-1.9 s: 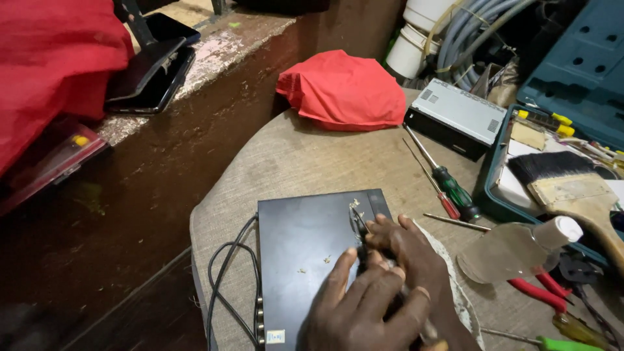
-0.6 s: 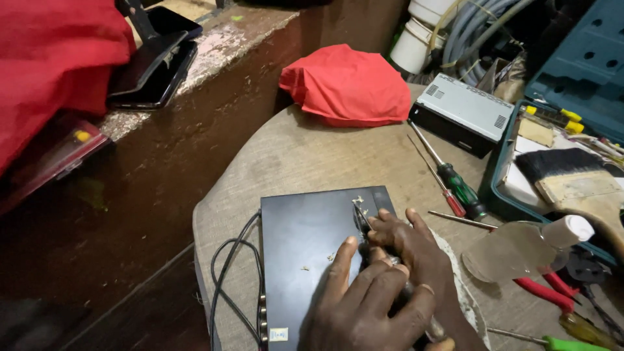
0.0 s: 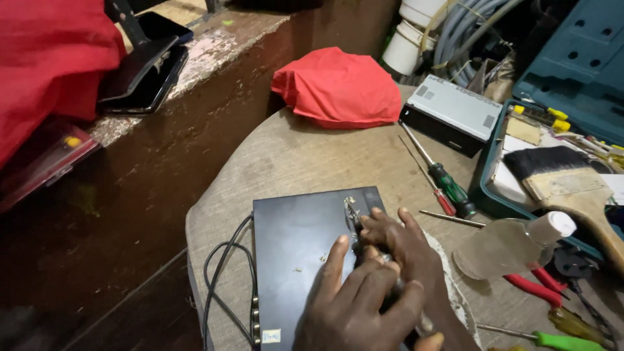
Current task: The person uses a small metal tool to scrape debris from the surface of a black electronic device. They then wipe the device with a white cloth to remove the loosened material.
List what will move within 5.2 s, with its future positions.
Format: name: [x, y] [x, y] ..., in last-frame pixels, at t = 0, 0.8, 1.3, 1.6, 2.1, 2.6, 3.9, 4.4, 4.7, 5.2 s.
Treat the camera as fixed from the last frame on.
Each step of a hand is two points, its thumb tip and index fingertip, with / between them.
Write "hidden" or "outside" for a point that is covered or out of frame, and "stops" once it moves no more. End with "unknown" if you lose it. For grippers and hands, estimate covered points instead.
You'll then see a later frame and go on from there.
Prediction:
clear-handled tester screwdriver: [388, 261] [388, 264] [388, 264] [387, 264] [386, 262] [387, 260] [420, 272] [448, 269] [451, 262] [440, 259]
left hand: [445, 318]/[417, 294] [443, 321]/[411, 302] [447, 330]/[411, 298] [442, 325]/[414, 294] [442, 318]/[412, 296] [440, 320]/[414, 293] [438, 310]/[428, 299] [326, 204]/[332, 199] [343, 199]/[345, 198] [349, 199]/[343, 204]
right hand: [366, 251]/[363, 241] [368, 254]/[361, 243] [368, 255]/[363, 242] [369, 252]/[361, 240] [366, 249]/[360, 239] [367, 247]/[362, 241] [386, 249]/[387, 235] [415, 240]/[418, 226] [420, 235]/[420, 223] [410, 237]/[404, 227]

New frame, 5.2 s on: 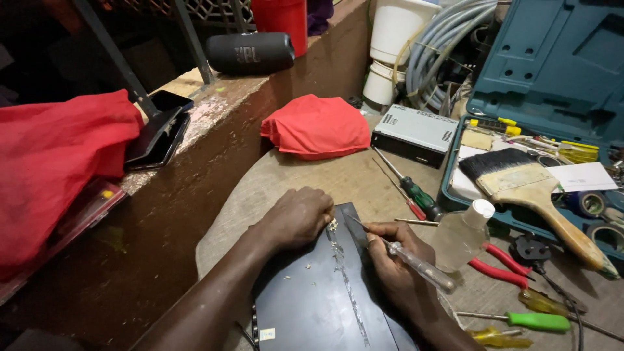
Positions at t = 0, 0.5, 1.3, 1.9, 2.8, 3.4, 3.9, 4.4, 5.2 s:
clear-handled tester screwdriver: [400, 252] [394, 252] [402, 251] [400, 250] [400, 252] [401, 251] [385, 259] [381, 257] [387, 256]
left hand: [327, 215]/[323, 220] [315, 202]/[323, 206] [327, 212]/[327, 220] [323, 215]/[323, 223] [335, 227]/[327, 221] [322, 218]/[318, 225] [302, 205]/[311, 202] [303, 208]/[314, 205] [328, 223]/[327, 222]
right hand: [372, 236]/[369, 229] [367, 241]/[365, 234] [372, 239]/[371, 235] [371, 239]/[369, 235] [371, 239]/[368, 233] [371, 240]/[367, 233] [356, 248]/[348, 239] [355, 246]/[347, 237] [360, 244]/[352, 234]

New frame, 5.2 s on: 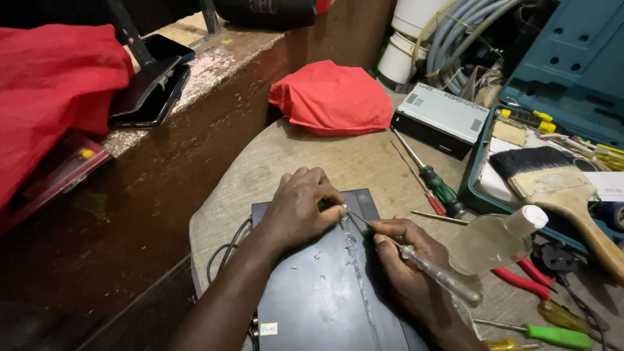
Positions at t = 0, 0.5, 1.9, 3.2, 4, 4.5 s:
clear-handled tester screwdriver: [411, 255] [416, 256] [442, 260] [449, 264] stops
white cloth: [461, 310] [461, 310] [461, 310] [346, 249] [384, 330] [338, 231]
left hand: [344, 210]/[342, 208] [310, 167]/[319, 162] [327, 191]/[325, 192] [287, 172]/[290, 147] stops
right hand: [381, 239]/[373, 226] [383, 241]/[376, 234] [440, 269]/[446, 268] [326, 237]/[340, 230] [345, 276]/[364, 278] [328, 212]/[341, 215]

